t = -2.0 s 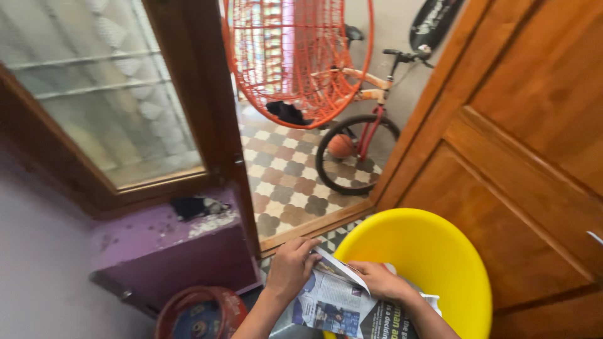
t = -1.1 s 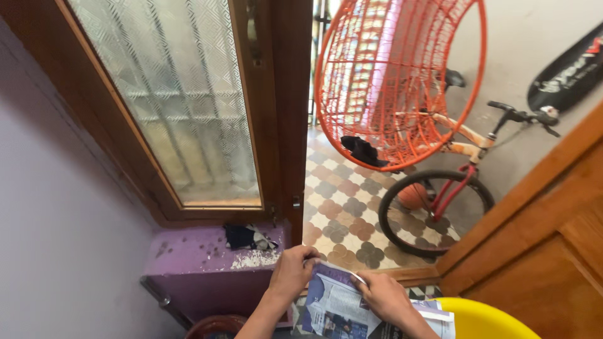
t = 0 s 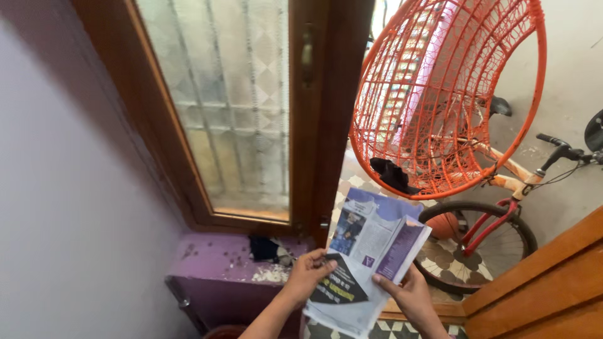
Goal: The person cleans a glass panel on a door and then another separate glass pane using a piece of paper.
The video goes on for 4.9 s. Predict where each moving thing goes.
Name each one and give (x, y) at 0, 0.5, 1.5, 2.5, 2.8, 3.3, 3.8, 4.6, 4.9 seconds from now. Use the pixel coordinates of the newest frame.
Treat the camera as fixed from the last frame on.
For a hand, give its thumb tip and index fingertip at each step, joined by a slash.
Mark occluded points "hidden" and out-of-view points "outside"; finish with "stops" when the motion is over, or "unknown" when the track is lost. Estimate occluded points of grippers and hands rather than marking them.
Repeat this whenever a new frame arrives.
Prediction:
folded newspaper sheet: (363, 259) (299, 286) outside outside outside outside outside outside outside
left hand: (334, 264)/(338, 259) (264, 250)/(280, 243) outside outside outside outside outside outside outside
right hand: (380, 279)/(384, 267) (334, 274)/(317, 260) outside outside outside outside outside outside outside

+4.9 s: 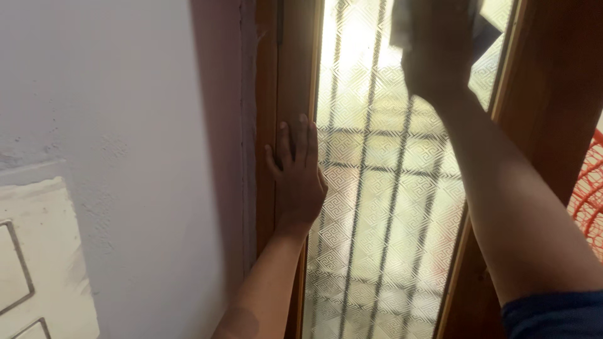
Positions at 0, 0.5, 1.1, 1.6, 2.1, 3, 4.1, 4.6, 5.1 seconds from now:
folded newspaper sheet: (443, 26) (344, 39) (429, 49) (432, 139) (391, 149) (396, 64) hidden (359, 93) (351, 193)
left hand: (312, 162)/(312, 124) (299, 159)/(300, 125) (288, 170)/(290, 135) (291, 177)/(315, 145) (292, 172)/(291, 145) (307, 169)/(313, 140) (303, 165)/(293, 134) (299, 168)/(291, 138) (287, 249)/(276, 220)
right hand: (400, 51)/(395, 7) (321, 45)/outside (427, 49)/(429, 57) (391, 149)/(414, 115) (358, 172)/(355, 137) (360, 88)/(372, 62) unknown

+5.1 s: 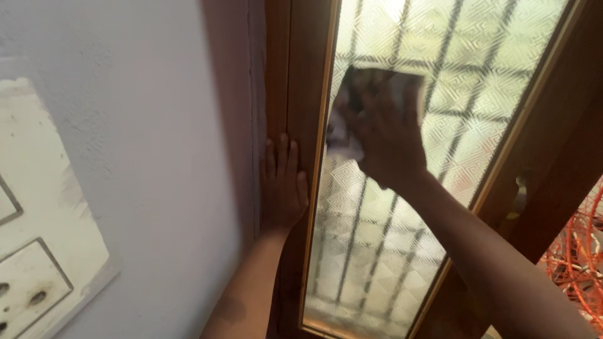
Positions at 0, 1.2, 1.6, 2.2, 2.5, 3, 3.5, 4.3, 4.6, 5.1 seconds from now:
folded newspaper sheet: (375, 115) (359, 123) (380, 130) (411, 141) (401, 123) (427, 160) (392, 222) (348, 187) (327, 250) (366, 177)
left hand: (300, 170)/(291, 140) (302, 208)/(279, 172) (303, 205)/(280, 171) (308, 205)/(283, 172) (307, 205)/(284, 172) (307, 204)/(285, 172) (301, 209)/(286, 179) (296, 214)/(290, 189) (297, 209)/(294, 184) (300, 210)/(297, 185)
right hand: (348, 140)/(337, 102) (335, 147)/(325, 108) unknown

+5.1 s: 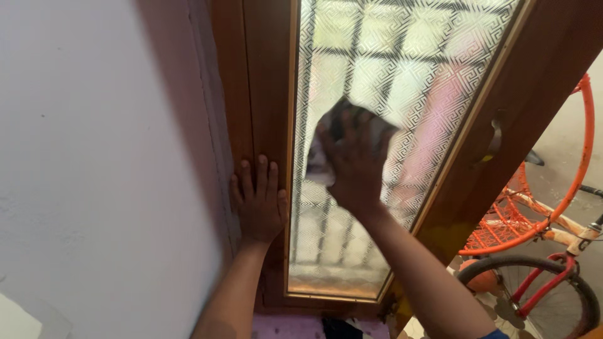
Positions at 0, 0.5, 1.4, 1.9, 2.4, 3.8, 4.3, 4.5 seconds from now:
folded newspaper sheet: (350, 142) (326, 225) (370, 183) (366, 203) (334, 184) (353, 248) (321, 268) (377, 218)
left hand: (281, 189)/(272, 162) (278, 191)/(270, 163) (277, 196)/(268, 168) (284, 202)/(274, 175) (286, 203)/(276, 175) (292, 224)/(285, 193) (281, 223)/(275, 197) (277, 219)/(265, 190)
right hand: (317, 171)/(321, 138) (317, 239)/(310, 219) (343, 202)/(346, 184) (343, 215)/(344, 208) (316, 190)/(309, 163) (339, 255)/(327, 239) (322, 269)/(305, 255) (354, 220)/(362, 200)

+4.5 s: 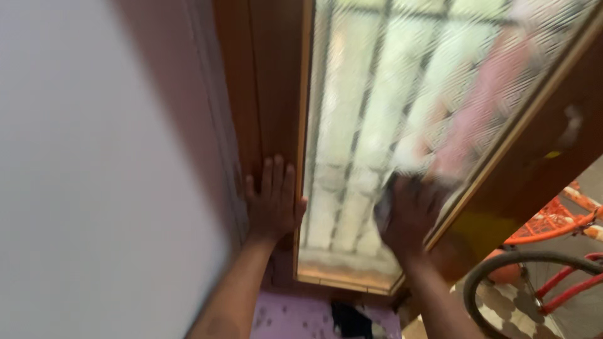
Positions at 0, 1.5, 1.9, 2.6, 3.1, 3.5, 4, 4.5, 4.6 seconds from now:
folded newspaper sheet: (411, 201) (335, 288) (381, 301) (384, 295) (317, 287) (371, 292) (345, 280) (313, 267) (322, 279)
left hand: (301, 197)/(289, 167) (286, 233)/(272, 212) (298, 244)/(275, 212) (291, 262)/(270, 228) (281, 259)/(270, 231) (280, 263)/(268, 232) (284, 267)/(270, 235) stops
right hand: (384, 201)/(395, 180) (330, 302)/(305, 289) (381, 315)/(354, 295) (386, 308)/(361, 289) (319, 299)/(296, 282) (379, 300)/(348, 289) (345, 284)/(321, 269) (322, 274)/(298, 258) (325, 301)/(303, 277)

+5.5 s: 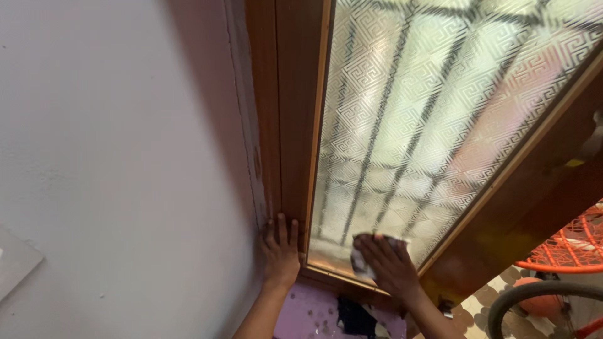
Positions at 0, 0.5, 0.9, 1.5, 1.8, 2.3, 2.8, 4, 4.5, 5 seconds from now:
folded newspaper sheet: (377, 254) (327, 277) (372, 289) (336, 265) (332, 217) (361, 279) (359, 294) (403, 230) outside hidden
left hand: (304, 254)/(294, 221) (301, 256)/(290, 224) (304, 256)/(292, 223) (304, 256)/(294, 223) (304, 255)/(294, 224) (317, 253)/(303, 215) (333, 295)/(330, 292) (383, 239)/(388, 200) outside outside
right hand: (376, 266)/(359, 246) (332, 285)/(310, 267) (379, 317)/(363, 287) (345, 268)/(321, 253) (343, 230)/(319, 212) (373, 279)/(360, 275) (381, 306)/(383, 295) (386, 260)/(393, 215) outside unknown

